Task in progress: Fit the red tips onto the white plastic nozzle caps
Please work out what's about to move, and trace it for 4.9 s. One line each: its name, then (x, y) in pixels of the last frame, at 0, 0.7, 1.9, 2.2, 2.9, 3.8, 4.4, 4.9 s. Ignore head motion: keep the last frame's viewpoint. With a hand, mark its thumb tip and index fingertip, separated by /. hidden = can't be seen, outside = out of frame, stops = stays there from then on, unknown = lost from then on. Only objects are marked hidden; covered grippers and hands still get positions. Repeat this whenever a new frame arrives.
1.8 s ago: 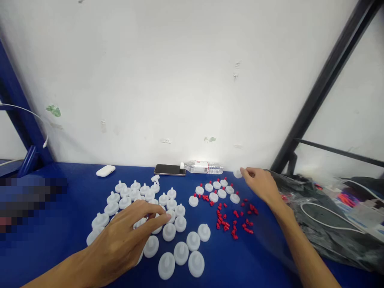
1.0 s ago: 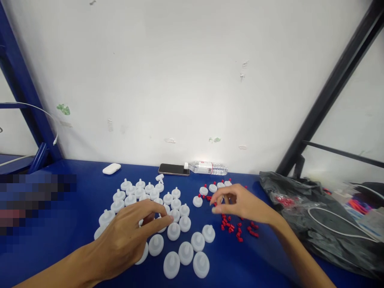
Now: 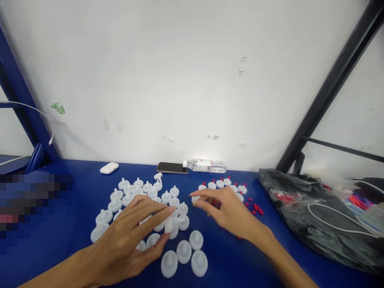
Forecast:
white nozzle cap: (169, 225) (167, 222) (169, 229) (170, 229) (171, 230) (240, 170) (251, 196) (251, 196)
white nozzle cap: (196, 239) (196, 239) (196, 239) (196, 239) (196, 239) (196, 239) (196, 239) (192, 219)
small red tip: hidden hidden (185, 220) (185, 221) (183, 225) hidden hidden (253, 191)
left hand: (161, 227)/(175, 212) (161, 223)/(174, 210) (163, 227)/(175, 216) (164, 229)/(175, 216) (159, 232)/(177, 217) (156, 222)/(175, 208) (157, 224)/(176, 218) (159, 227)/(177, 220)
right hand: (195, 203)/(190, 200) (215, 202)/(213, 204) (180, 229)/(186, 222) (179, 230)/(186, 224) (178, 227)/(189, 241) (245, 169)/(248, 185) (236, 169)/(238, 181) (194, 219)/(195, 222)

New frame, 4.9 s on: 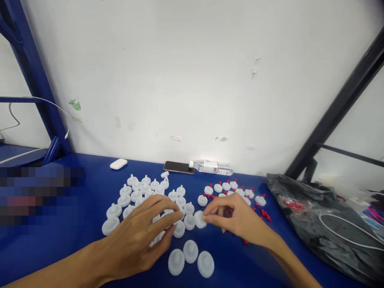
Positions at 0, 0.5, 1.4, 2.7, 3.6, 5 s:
white nozzle cap: (200, 219) (182, 230) (185, 238) (184, 225) (181, 236) (213, 209)
small red tip: hidden hidden (215, 198) (196, 220) (191, 227) (216, 204)
left hand: (168, 224)/(187, 218) (175, 232)/(190, 219) (169, 221)/(183, 219) (182, 241)/(185, 210) (176, 240)/(192, 224) (166, 222)/(187, 219)
right hand: (202, 220)/(202, 222) (195, 225)/(192, 220) (221, 201)/(217, 203) (193, 224)/(193, 222) (191, 226)/(190, 232) (207, 276)/(203, 260)

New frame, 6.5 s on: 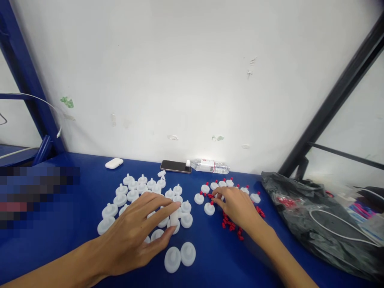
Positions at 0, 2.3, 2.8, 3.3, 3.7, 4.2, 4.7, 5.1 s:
white nozzle cap: (175, 218) (173, 223) (171, 222) (227, 166) (232, 174) (219, 173) hidden hidden
right hand: (216, 198)/(214, 198) (186, 245)/(165, 204) (179, 234)/(164, 206) (226, 160)/(219, 166) (227, 166)/(230, 181) (220, 169)/(218, 175) (208, 180)/(209, 173) (208, 190)/(209, 194)

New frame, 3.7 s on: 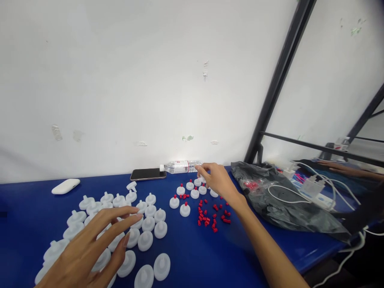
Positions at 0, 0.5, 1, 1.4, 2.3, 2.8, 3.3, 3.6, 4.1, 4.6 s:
white nozzle cap: (200, 173) (190, 174) hidden hidden hidden hidden (180, 187) stops
white nozzle cap: (160, 230) (160, 230) (160, 230) (160, 230) (160, 231) (139, 234) (135, 231) (136, 232) (137, 232) (139, 229)
small red tip: hidden hidden hidden hidden hidden hidden hidden hidden (186, 199) (152, 221)
left hand: (122, 234)/(142, 217) (122, 235)/(143, 219) (120, 235)/(142, 220) (120, 236)/(142, 222) (124, 237)/(147, 232) (134, 243)/(143, 218) (128, 235)/(142, 214) (128, 235)/(142, 217) (129, 236)/(143, 217) (132, 236)/(143, 214)
right hand: (195, 165)/(200, 180) (190, 170)/(190, 175) (181, 183)/(182, 175) (179, 194)/(182, 197) (161, 226)/(160, 221) (149, 224)/(148, 220) (199, 199)/(198, 201) (197, 200)/(194, 201) (188, 198)/(187, 202) (151, 228)/(155, 221)

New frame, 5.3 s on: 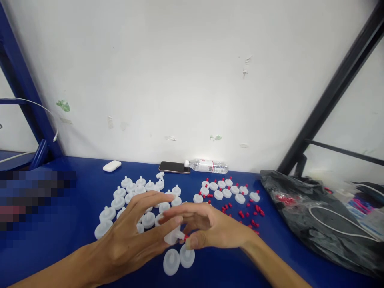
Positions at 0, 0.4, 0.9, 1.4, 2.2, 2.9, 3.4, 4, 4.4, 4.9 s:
white nozzle cap: (173, 235) (171, 231) (210, 178) hidden hidden hidden hidden (221, 204) stops
white nozzle cap: (171, 230) (171, 230) (171, 230) (171, 230) (172, 232) (170, 236) (169, 216) (167, 221) (174, 227) (214, 176)
small red tip: (186, 238) (180, 239) hidden hidden hidden hidden hidden hidden (223, 197) (223, 197)
small red tip: hidden hidden hidden hidden (211, 195) (198, 187) (179, 219) (177, 230) (175, 239) hidden
left hand: (162, 227)/(178, 222) (165, 228)/(177, 221) (157, 213)/(177, 203) (157, 213)/(176, 209) (170, 236)/(178, 233) (166, 244)/(181, 228) (162, 223)/(175, 206) (164, 222)/(180, 206) (161, 230)/(178, 223) (158, 222)/(178, 216)
right hand: (184, 253)/(164, 215) (178, 251)/(162, 229) (208, 175)/(206, 179) (216, 188)/(217, 196) (214, 194)/(213, 197) (200, 188)/(195, 188) (177, 224)/(176, 222) (171, 232)/(170, 227) (170, 256)/(160, 230) (211, 176)/(208, 170)

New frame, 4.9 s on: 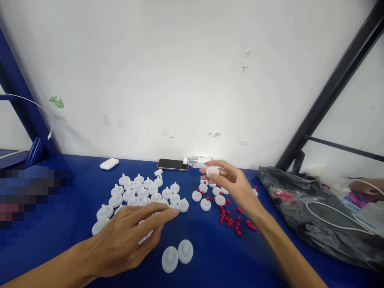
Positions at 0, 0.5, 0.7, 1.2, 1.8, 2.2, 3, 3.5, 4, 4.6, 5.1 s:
white nozzle cap: (212, 172) (215, 187) (213, 191) (208, 190) stops
white nozzle cap: (170, 259) (170, 259) (170, 259) (170, 259) (170, 258) (171, 247) (170, 215) (173, 227) (200, 183) (224, 178) (234, 186)
small red tip: hidden hidden hidden hidden (211, 186) (200, 184) (176, 222) (177, 236) hidden hidden hidden
left hand: (156, 220)/(175, 213) (154, 221)/(175, 215) (153, 222)/(174, 216) (154, 224)/(173, 219) (173, 268)/(176, 257) (170, 251)/(186, 238) (164, 222)/(177, 202) (157, 228)/(176, 220) (153, 226)/(177, 219) (152, 227)/(176, 223) (154, 225)/(176, 222)
right hand: (209, 172)/(206, 167) (213, 178)/(211, 182) (212, 183)/(209, 188) (213, 191)/(213, 190) (212, 186)/(211, 191) (199, 185)/(197, 182) (173, 229)/(171, 227) (175, 252)/(163, 209) (194, 191)/(192, 179) (221, 167)/(220, 171) (237, 188)/(235, 191)

